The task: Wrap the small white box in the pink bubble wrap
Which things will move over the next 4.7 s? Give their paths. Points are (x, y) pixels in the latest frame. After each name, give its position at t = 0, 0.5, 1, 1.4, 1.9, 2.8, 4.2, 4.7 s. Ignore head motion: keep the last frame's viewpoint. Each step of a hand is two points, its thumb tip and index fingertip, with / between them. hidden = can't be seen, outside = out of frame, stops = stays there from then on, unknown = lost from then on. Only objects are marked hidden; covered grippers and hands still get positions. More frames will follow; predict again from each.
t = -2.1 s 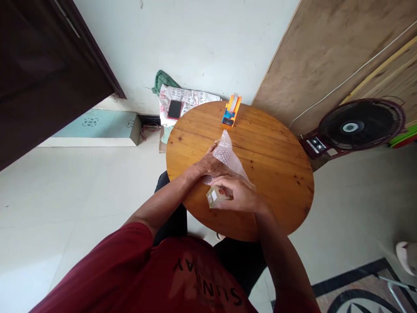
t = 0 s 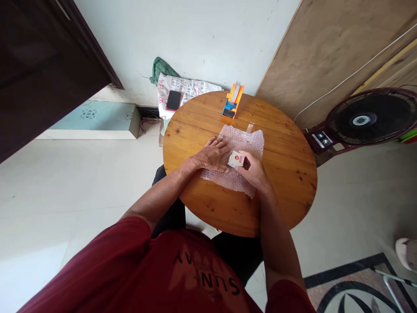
pink bubble wrap sheet: (235, 160) (232, 160) (232, 160) (233, 160) (234, 160) (235, 161) (240, 150) (240, 153)
right hand: (237, 168)/(236, 152) (238, 168)/(236, 151) (238, 167)/(237, 152) (238, 168)/(236, 152) (236, 168)/(236, 152) (236, 167)/(236, 150) (247, 157)/(245, 156) (247, 160)/(247, 163)

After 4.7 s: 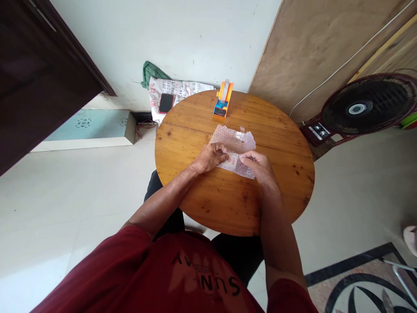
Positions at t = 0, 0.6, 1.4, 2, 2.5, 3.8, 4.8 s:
left hand: (230, 157)/(225, 157) (229, 159)/(225, 159) (231, 158)/(226, 159) (220, 156)/(213, 158) (215, 158)/(204, 147) (223, 157)/(214, 164) (225, 158)/(225, 159)
right hand: (240, 158)/(241, 161) (241, 158)/(236, 154) (232, 161)/(230, 163) stops

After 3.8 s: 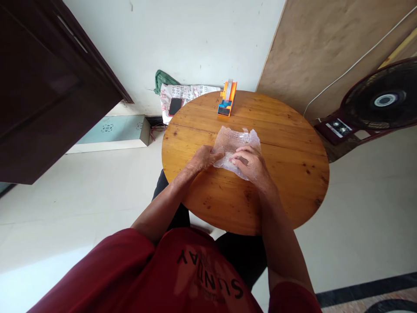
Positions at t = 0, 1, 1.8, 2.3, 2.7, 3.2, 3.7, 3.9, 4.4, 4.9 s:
pink bubble wrap sheet: (235, 152) (241, 153) (240, 153) (241, 152) (243, 153) (244, 153) (243, 153) (242, 153) (243, 155) (246, 155)
left hand: (225, 155)/(215, 161) (227, 156)/(227, 157) (228, 159)/(234, 163) (231, 163)/(232, 168) (232, 164)/(235, 165) (230, 166)/(237, 163) stops
right hand: (232, 159)/(231, 161) (232, 159)/(230, 160) (234, 159)/(231, 161) (236, 162)/(235, 157) (246, 162)/(243, 157) (249, 163)/(248, 161) (253, 157)/(250, 159) (247, 151)/(241, 154) (252, 146)/(246, 144) (251, 139)/(246, 143)

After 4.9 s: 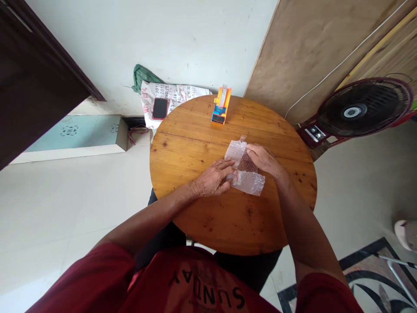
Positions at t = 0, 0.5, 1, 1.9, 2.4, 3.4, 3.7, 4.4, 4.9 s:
pink bubble wrap sheet: (244, 168) (244, 169) (243, 168) (242, 167) (243, 167) (239, 162) (237, 160) (234, 162) (234, 163)
left hand: (229, 181)/(236, 175) (229, 181)/(236, 176) (231, 181)/(237, 174) (231, 181)/(237, 174) (230, 181)/(237, 175) (232, 181)/(239, 174) (232, 181)/(239, 174) (232, 181)/(238, 163) (232, 181)/(237, 162)
right hand: (248, 150)/(242, 153) (240, 150)/(241, 155) (239, 148)/(242, 152) (248, 179)/(248, 171) (247, 176)/(251, 182) (239, 167)/(243, 165) (238, 167)/(239, 157) (239, 177)/(245, 154) (236, 182)/(236, 159)

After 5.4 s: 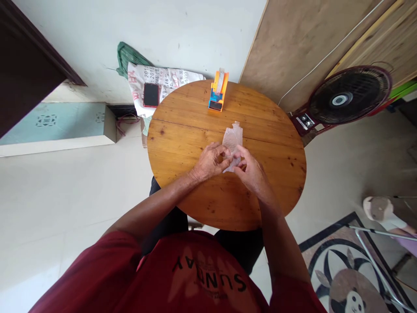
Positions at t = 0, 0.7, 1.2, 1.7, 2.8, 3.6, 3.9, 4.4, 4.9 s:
left hand: (231, 159)/(229, 157) (237, 161)/(229, 163) (232, 162)/(229, 162) (234, 162)/(233, 159) (234, 162)/(234, 155) (235, 162)/(234, 156) (235, 161)/(233, 159) (235, 161)/(232, 158) (232, 161)/(224, 143)
right hand: (233, 168)/(233, 145) (236, 169)/(239, 143) (237, 152)/(229, 150) (240, 145)/(234, 150) (237, 145)/(237, 139) unknown

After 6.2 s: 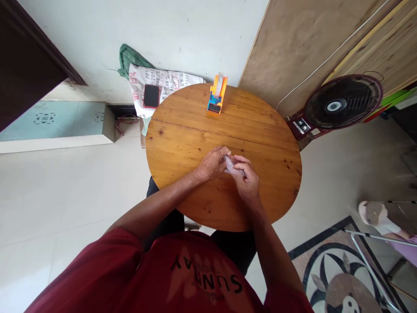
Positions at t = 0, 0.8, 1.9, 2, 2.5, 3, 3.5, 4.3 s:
pink bubble wrap sheet: (232, 167) (229, 171) (233, 156) (233, 156) (235, 157) (234, 157) (236, 160) (236, 160)
left hand: (227, 163)/(229, 161) (218, 173)/(229, 163) (235, 152)/(232, 155) (236, 150)/(234, 152) (242, 161)/(242, 154) (241, 159)/(240, 153) (243, 165)/(242, 158) (243, 167)/(244, 159)
right hand: (233, 170)/(232, 170) (233, 176)/(226, 173) (232, 163)/(239, 142) (233, 161)/(238, 142) (237, 159)/(239, 144) (243, 157)/(245, 145) (249, 154)/(247, 149) (246, 159)/(249, 149)

